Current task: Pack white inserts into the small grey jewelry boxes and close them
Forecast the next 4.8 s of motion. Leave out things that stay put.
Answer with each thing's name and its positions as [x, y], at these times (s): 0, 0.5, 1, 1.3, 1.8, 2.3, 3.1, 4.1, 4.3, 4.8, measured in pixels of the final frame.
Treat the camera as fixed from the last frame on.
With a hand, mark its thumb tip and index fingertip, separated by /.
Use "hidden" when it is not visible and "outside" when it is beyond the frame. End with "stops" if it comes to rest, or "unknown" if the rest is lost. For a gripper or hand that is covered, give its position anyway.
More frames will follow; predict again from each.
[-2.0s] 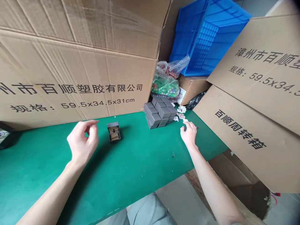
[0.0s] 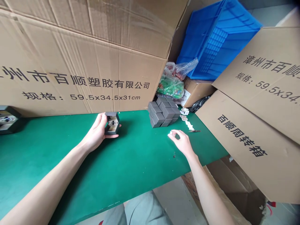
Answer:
small grey hinged jewelry box: [112, 123] [115, 127] [120, 128] [121, 127] [121, 127] [122, 128] [122, 129] [122, 135] [121, 136] [121, 133]
flat white lid liner: [172, 134] [132, 132] [119, 131] [118, 130] [117, 131] [118, 130] [119, 129] [122, 132] stops
left hand: [109, 114]/[113, 115] [111, 117]/[119, 119] [122, 134]/[124, 120] [123, 133]/[124, 119] [123, 132]/[123, 118] [123, 131]/[124, 119] [121, 132]/[124, 121] [121, 135]/[125, 122] [121, 135]/[127, 124] [118, 133]/[122, 125]
right hand: [170, 134]/[170, 133] [134, 131]/[133, 129] [126, 130]/[120, 130] [122, 133]/[117, 131] [123, 133]/[116, 132] [123, 132]/[118, 129] [124, 130]/[122, 131] [125, 128]/[121, 120] [126, 128]/[121, 120] [127, 130]/[123, 120]

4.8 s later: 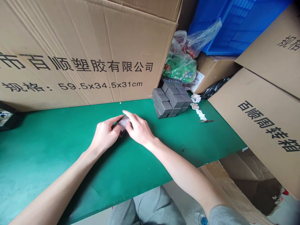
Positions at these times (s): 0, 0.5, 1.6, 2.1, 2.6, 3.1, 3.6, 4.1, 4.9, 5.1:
small grey hinged jewelry box: [122, 126] [122, 126] [122, 123] [123, 122] stops
left hand: [118, 126]/[123, 117] [119, 127]/[125, 117] [120, 122]/[123, 118] [121, 125]/[124, 117] [122, 126]/[126, 118] [123, 121]/[124, 111] [114, 113]/[114, 115] [122, 124]/[126, 114] [121, 124]/[126, 118] [122, 124]/[126, 118]
right hand: [129, 122]/[123, 112] [130, 123]/[123, 113] [129, 122]/[124, 118] [131, 122]/[126, 115] [131, 123]/[125, 116] [132, 122]/[126, 113] [134, 120]/[128, 113] [132, 121]/[127, 112] [131, 124]/[124, 115] [131, 123]/[125, 115]

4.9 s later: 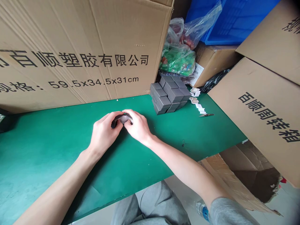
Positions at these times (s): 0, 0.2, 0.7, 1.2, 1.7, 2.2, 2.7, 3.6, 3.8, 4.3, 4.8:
small grey hinged jewelry box: [122, 119] [122, 119] [122, 120] [122, 120] [122, 119] [121, 119] [121, 119] [125, 119] [123, 118] [117, 113] [116, 112]
flat white lid liner: [124, 119] [124, 119] [123, 120] [123, 121] [123, 120] [123, 120] [124, 119] [122, 117] [122, 116] [116, 112] [115, 111]
left hand: [119, 122]/[123, 115] [119, 121]/[123, 115] [117, 120]/[121, 116] [117, 121]/[121, 116] [116, 120]/[121, 115] [118, 121]/[122, 115] [118, 121]/[123, 114] [119, 117]/[123, 113] [115, 115]/[119, 111] [108, 112]/[112, 105] unknown
right hand: [129, 121]/[121, 112] [129, 121]/[122, 113] [130, 118]/[122, 113] [129, 119]/[122, 113] [129, 119]/[123, 112] [129, 119]/[123, 111] [130, 121]/[122, 109] [124, 121]/[124, 112] [135, 120]/[134, 114] [194, 104]/[196, 101] [192, 102]/[194, 100]

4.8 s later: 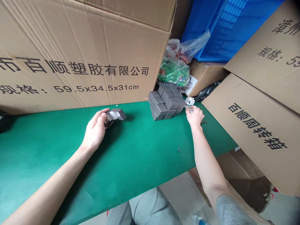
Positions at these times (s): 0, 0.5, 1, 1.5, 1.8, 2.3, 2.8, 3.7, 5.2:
small grey hinged jewelry box: [116, 117] [115, 117] [115, 117] [113, 117] [111, 117] [106, 114] [119, 116] [124, 119] [120, 116]
flat white lid liner: [116, 116] [114, 115] [115, 115] [114, 115] [112, 114] [107, 113] [119, 113] hidden hidden
white ring cushion insert: [190, 109] [191, 107] [171, 133] [121, 142] [122, 140] [122, 134] [125, 124] [126, 123] [120, 121]
right hand: [188, 110]/[190, 108] [191, 110]/[188, 107] [180, 131]/[180, 130] [123, 128]/[119, 128] [120, 142]/[124, 135] [124, 139]/[120, 134] [125, 129]/[123, 123] [126, 128]/[121, 120] [124, 128]/[114, 119]

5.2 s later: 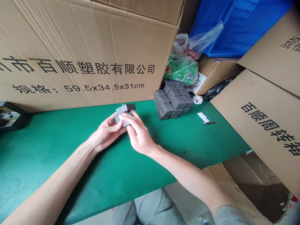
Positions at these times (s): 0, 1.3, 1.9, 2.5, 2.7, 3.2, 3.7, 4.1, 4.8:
small grey hinged jewelry box: [125, 114] [129, 116] stops
left hand: [123, 122]/[126, 112] [129, 127]/[127, 111] [128, 126]/[126, 112] [129, 125]/[127, 114] [129, 125]/[128, 114] [129, 124]/[129, 113] [129, 124]/[128, 114] [129, 123]/[121, 118] [130, 123]/[128, 113]
right hand: [129, 126]/[119, 117] [127, 121]/[134, 115] [129, 121]/[129, 118] stops

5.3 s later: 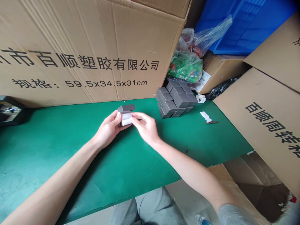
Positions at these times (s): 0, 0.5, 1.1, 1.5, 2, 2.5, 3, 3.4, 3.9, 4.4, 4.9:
small grey hinged jewelry box: [126, 116] [125, 115] [129, 119] [128, 118] [127, 120] [127, 121] [128, 118] [129, 118] [131, 119] stops
white ring cushion insert: [127, 119] [126, 118] [128, 123] [128, 122] [127, 124] [127, 126] [127, 121] [127, 121] [128, 123] [128, 124] [128, 126]
left hand: [123, 112]/[129, 110] [121, 113]/[128, 110] [124, 116]/[131, 113] [125, 116]/[132, 112] [127, 117]/[133, 116] [129, 118]/[135, 116] [132, 120]/[133, 114] [133, 122]/[133, 117] [133, 124]/[135, 117] [133, 125]/[135, 116] [129, 120]/[135, 113]
right hand: [130, 118]/[129, 115] [129, 122]/[126, 118] [132, 116]/[133, 115] [132, 116]/[133, 117] [130, 119]/[133, 119] [131, 120]/[135, 121] [132, 121]/[128, 121] [131, 124]/[127, 122] [131, 125]/[128, 126] [132, 125]/[128, 130] [131, 124]/[127, 125]

